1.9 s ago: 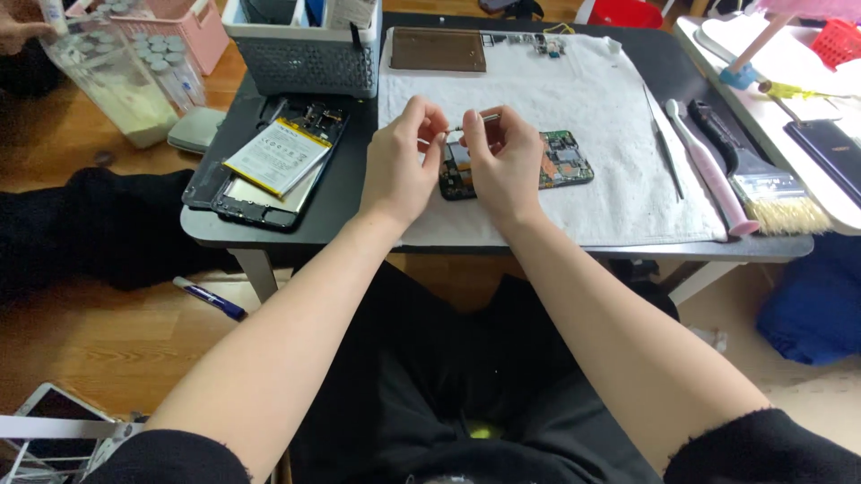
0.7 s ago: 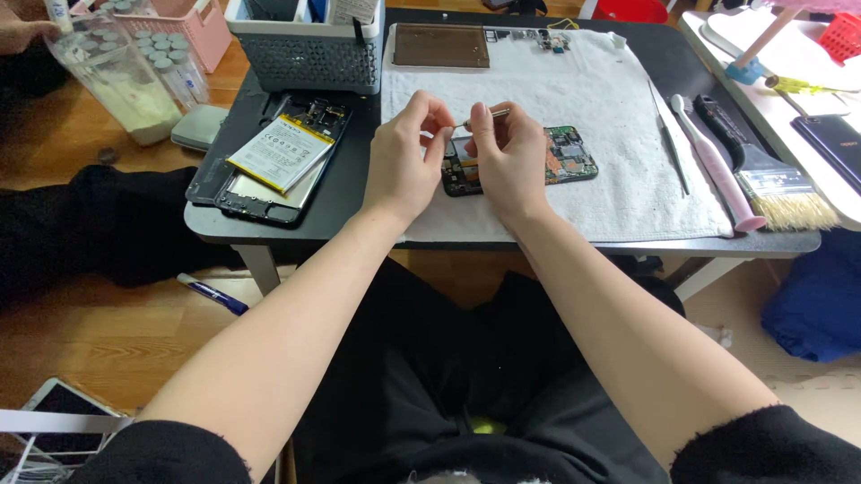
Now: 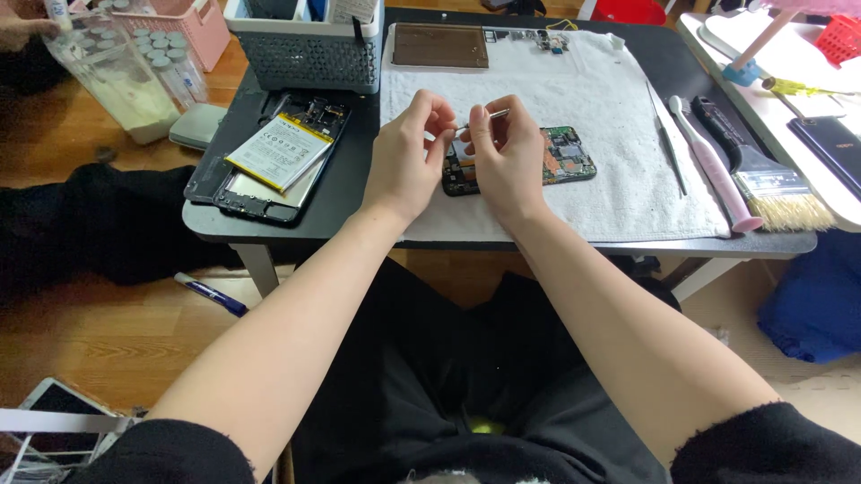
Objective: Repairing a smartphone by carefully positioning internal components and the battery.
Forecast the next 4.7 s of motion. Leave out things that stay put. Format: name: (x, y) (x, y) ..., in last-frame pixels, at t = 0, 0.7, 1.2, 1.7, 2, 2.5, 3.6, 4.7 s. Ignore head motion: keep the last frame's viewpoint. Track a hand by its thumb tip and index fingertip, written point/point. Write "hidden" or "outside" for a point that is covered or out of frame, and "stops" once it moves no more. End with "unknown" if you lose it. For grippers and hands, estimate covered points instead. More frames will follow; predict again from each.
left hand: (453, 130)/(449, 121) (458, 138)/(448, 119) (448, 132)/(447, 122) (450, 132)/(448, 124) (447, 133)/(449, 122) (449, 134)/(449, 123) (449, 135)/(449, 120) (432, 140)/(439, 122)

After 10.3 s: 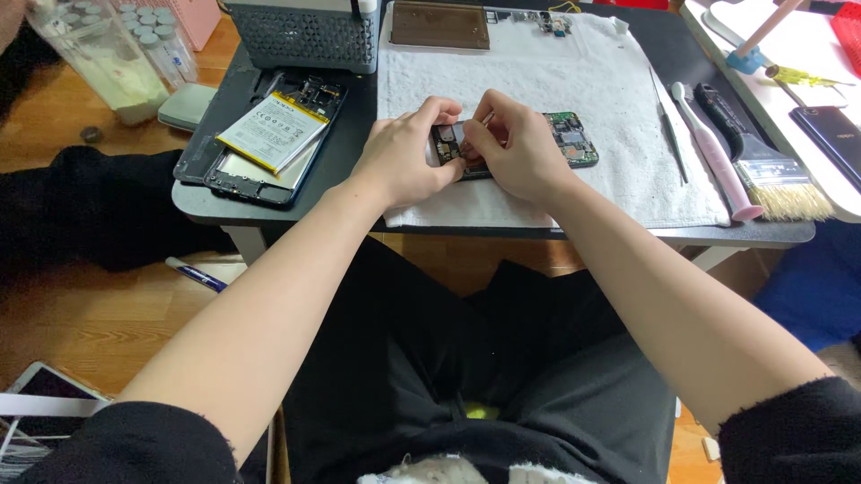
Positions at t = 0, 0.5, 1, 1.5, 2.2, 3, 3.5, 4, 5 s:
left hand: (463, 168)/(459, 114) (463, 167)/(458, 114) (464, 170)/(455, 119) (462, 167)/(450, 122) (467, 169)/(449, 132) (474, 167)/(449, 115) (465, 168)/(447, 116) (466, 169)/(446, 118) (464, 171)/(448, 136)
right hand: (463, 126)/(470, 133) (463, 133)/(471, 137) (445, 133)/(463, 137) (455, 134)/(456, 145) (444, 122)/(481, 148) (448, 118)/(476, 154) (448, 128)/(458, 144) (447, 122)/(452, 137) (454, 142)/(475, 155)

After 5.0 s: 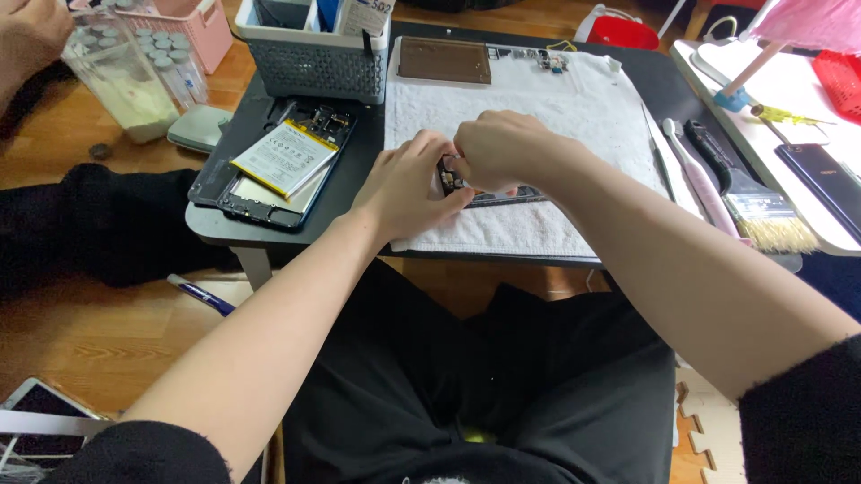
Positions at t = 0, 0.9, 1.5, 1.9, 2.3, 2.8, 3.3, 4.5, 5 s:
opened smartphone with orange flex cables: (511, 183) (511, 183) (514, 175) (521, 174) (519, 174) (524, 176) (529, 167) (518, 156) (522, 168)
small silver screwdriver: hidden hidden hidden (614, 138) hidden hidden hidden hidden (613, 166)
left hand: (468, 198)/(454, 166) (476, 192)/(454, 141) (481, 206)/(454, 147) (477, 210)/(469, 130) (469, 207)/(468, 130) (477, 223)/(462, 151) (478, 223)/(465, 145) (491, 157)/(461, 134) (484, 146)/(462, 134)
right hand: (459, 171)/(479, 184) (469, 159)/(472, 167) (460, 171)/(471, 172) (608, 132)/(601, 125) (612, 162)/(605, 159) (592, 169)/(589, 179) (595, 141)/(585, 151) (569, 150)/(612, 111) (525, 164)/(550, 115)

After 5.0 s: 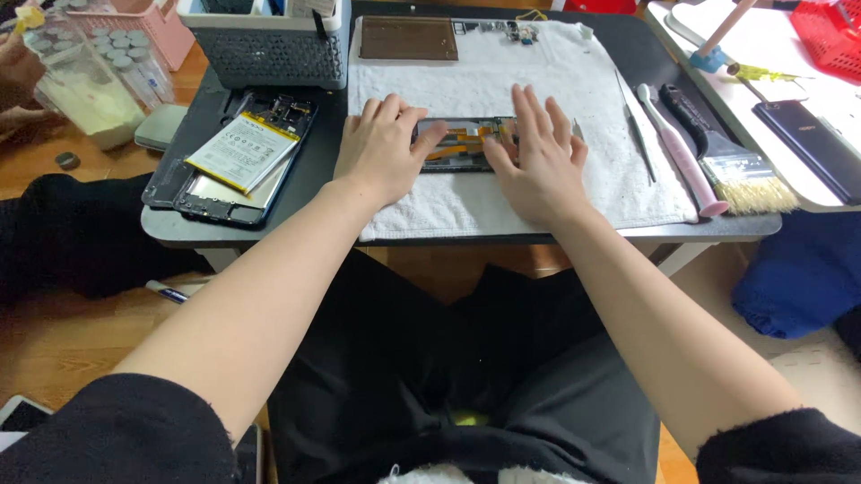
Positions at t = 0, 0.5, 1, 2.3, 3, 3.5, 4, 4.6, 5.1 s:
left hand: (445, 124)/(425, 114) (421, 113)/(420, 128) (421, 112)/(416, 129) (416, 119)/(414, 103) (415, 117)/(410, 128) (410, 125)/(406, 134) (408, 130)/(407, 133) (405, 134)/(407, 139) (402, 128)/(407, 128)
right hand: (488, 141)/(511, 87) (478, 148)/(494, 114) (478, 147)/(495, 114) stops

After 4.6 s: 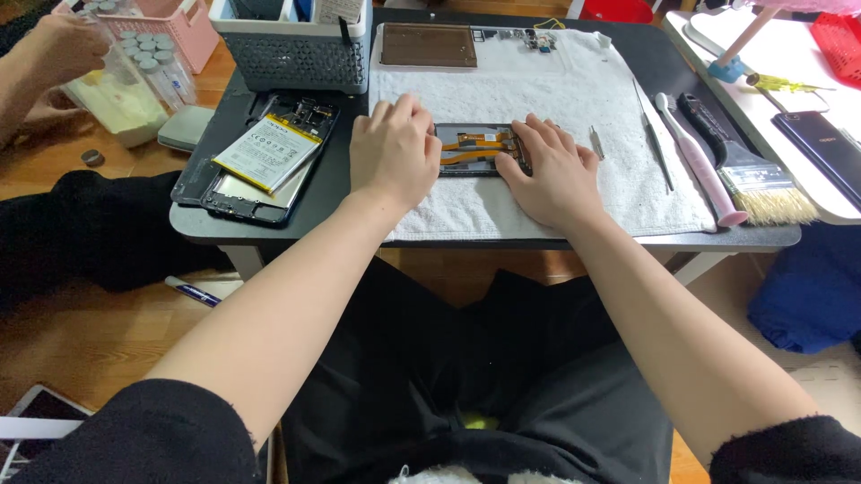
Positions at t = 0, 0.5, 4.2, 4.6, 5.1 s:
left hand: (424, 138)/(426, 143) (422, 132)/(427, 132) (424, 134)/(425, 115) (450, 147)/(465, 127) (403, 117)/(411, 98)

